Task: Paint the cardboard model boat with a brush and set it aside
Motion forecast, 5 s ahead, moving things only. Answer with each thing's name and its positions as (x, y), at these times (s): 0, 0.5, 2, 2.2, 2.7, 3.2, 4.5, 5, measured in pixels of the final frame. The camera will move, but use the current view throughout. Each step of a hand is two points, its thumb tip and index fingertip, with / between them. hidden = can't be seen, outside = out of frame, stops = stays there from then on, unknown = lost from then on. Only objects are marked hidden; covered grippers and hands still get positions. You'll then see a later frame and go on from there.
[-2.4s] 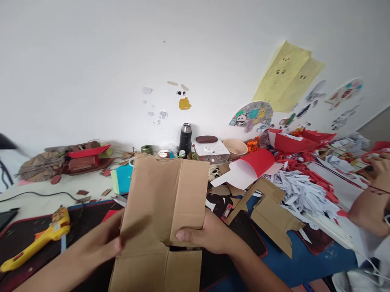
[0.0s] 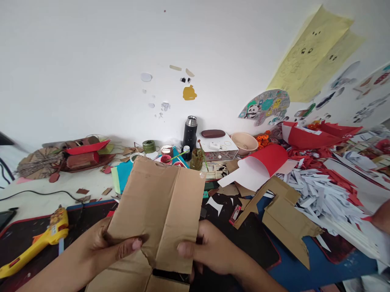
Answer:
large brown cardboard sheet: (155, 235) (157, 243) (148, 245) (147, 244) (148, 243) (146, 245) (141, 196) (252, 215)
left hand: (147, 235)/(153, 222) (145, 192)/(138, 159) (168, 184)/(163, 189) (166, 182)/(158, 191) (168, 180)/(159, 188) (170, 184)/(160, 190) unknown
right hand: (176, 250)/(167, 252) (170, 207)/(168, 198) (169, 182)/(166, 183) (168, 184)/(168, 182) (163, 191)/(165, 186) (164, 194)/(166, 194) (179, 218)/(167, 217) (294, 180)/(278, 184)

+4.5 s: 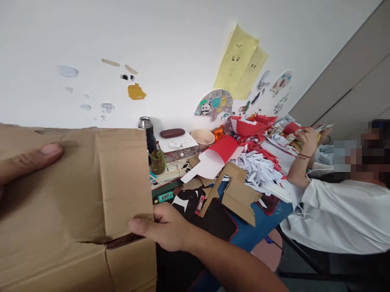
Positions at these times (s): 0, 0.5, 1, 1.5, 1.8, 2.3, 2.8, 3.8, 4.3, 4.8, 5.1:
large brown cardboard sheet: (79, 223) (201, 202) (224, 185) (220, 188) stops
clear plastic ruler: hidden hidden (152, 212) (152, 212) (152, 213) (116, 226) (113, 288) (107, 281) (99, 280) stops
cardboard model boat: hidden (103, 270) (103, 270) (103, 270) (103, 270) (103, 270) (103, 270) (103, 270) (103, 270) (96, 262) (97, 261)
right hand: (125, 231)/(117, 235) (236, 163)/(227, 169) (247, 162)/(250, 173) (252, 169)/(253, 182) (218, 186)/(218, 196) (160, 203)/(158, 200) (145, 256)/(149, 260) (145, 247)/(147, 253) (143, 242)/(146, 246) stops

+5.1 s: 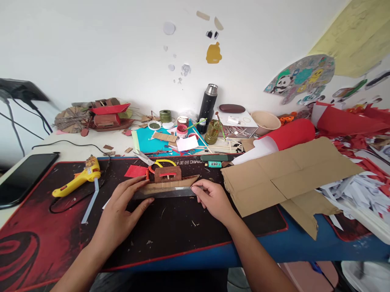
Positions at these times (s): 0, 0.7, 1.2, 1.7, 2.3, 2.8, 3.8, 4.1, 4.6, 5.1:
clear plastic ruler: (165, 193) (167, 191) (167, 193) (167, 192) (167, 187) (166, 184) stops
cardboard model boat: (167, 181) (169, 180) (167, 182) (170, 180) (170, 177) (171, 175) stops
left hand: (150, 197)/(149, 181) (150, 193)/(142, 174) (149, 193)/(144, 181) (152, 187)/(147, 180) (151, 183)/(146, 178) (155, 178)/(149, 174) (162, 180)/(153, 169) (164, 182)/(149, 166) (165, 181)/(154, 170) (164, 180)/(152, 170)
right hand: (193, 188)/(191, 192) (193, 187)/(192, 190) (192, 186)/(191, 190) (192, 186)/(191, 189) (192, 182)/(192, 185) (192, 181)/(193, 172) (193, 181)/(194, 177) (193, 181)/(193, 178) (193, 181)/(193, 178) (195, 181)/(193, 173)

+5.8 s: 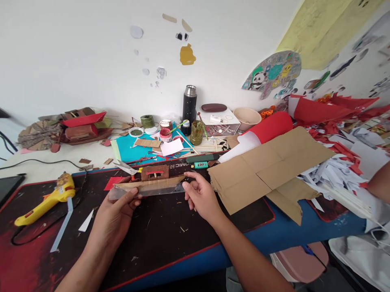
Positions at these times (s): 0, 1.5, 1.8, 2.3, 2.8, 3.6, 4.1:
left hand: (141, 186)/(132, 183) (153, 184)/(139, 178) (152, 184)/(138, 178) (151, 184)/(139, 178) (152, 185)/(139, 177) (151, 181)/(142, 178) (153, 181)/(139, 176)

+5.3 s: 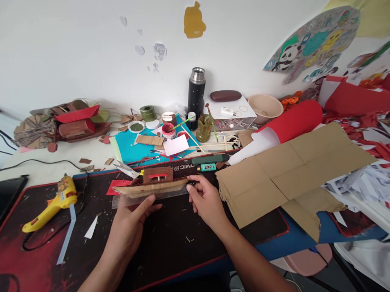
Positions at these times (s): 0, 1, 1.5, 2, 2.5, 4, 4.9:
left hand: (158, 193)/(145, 179) (157, 190)/(147, 183) (157, 191)/(146, 182) (156, 189)/(145, 181) (158, 190)/(147, 182) (158, 190)/(147, 182) (155, 187)/(146, 187)

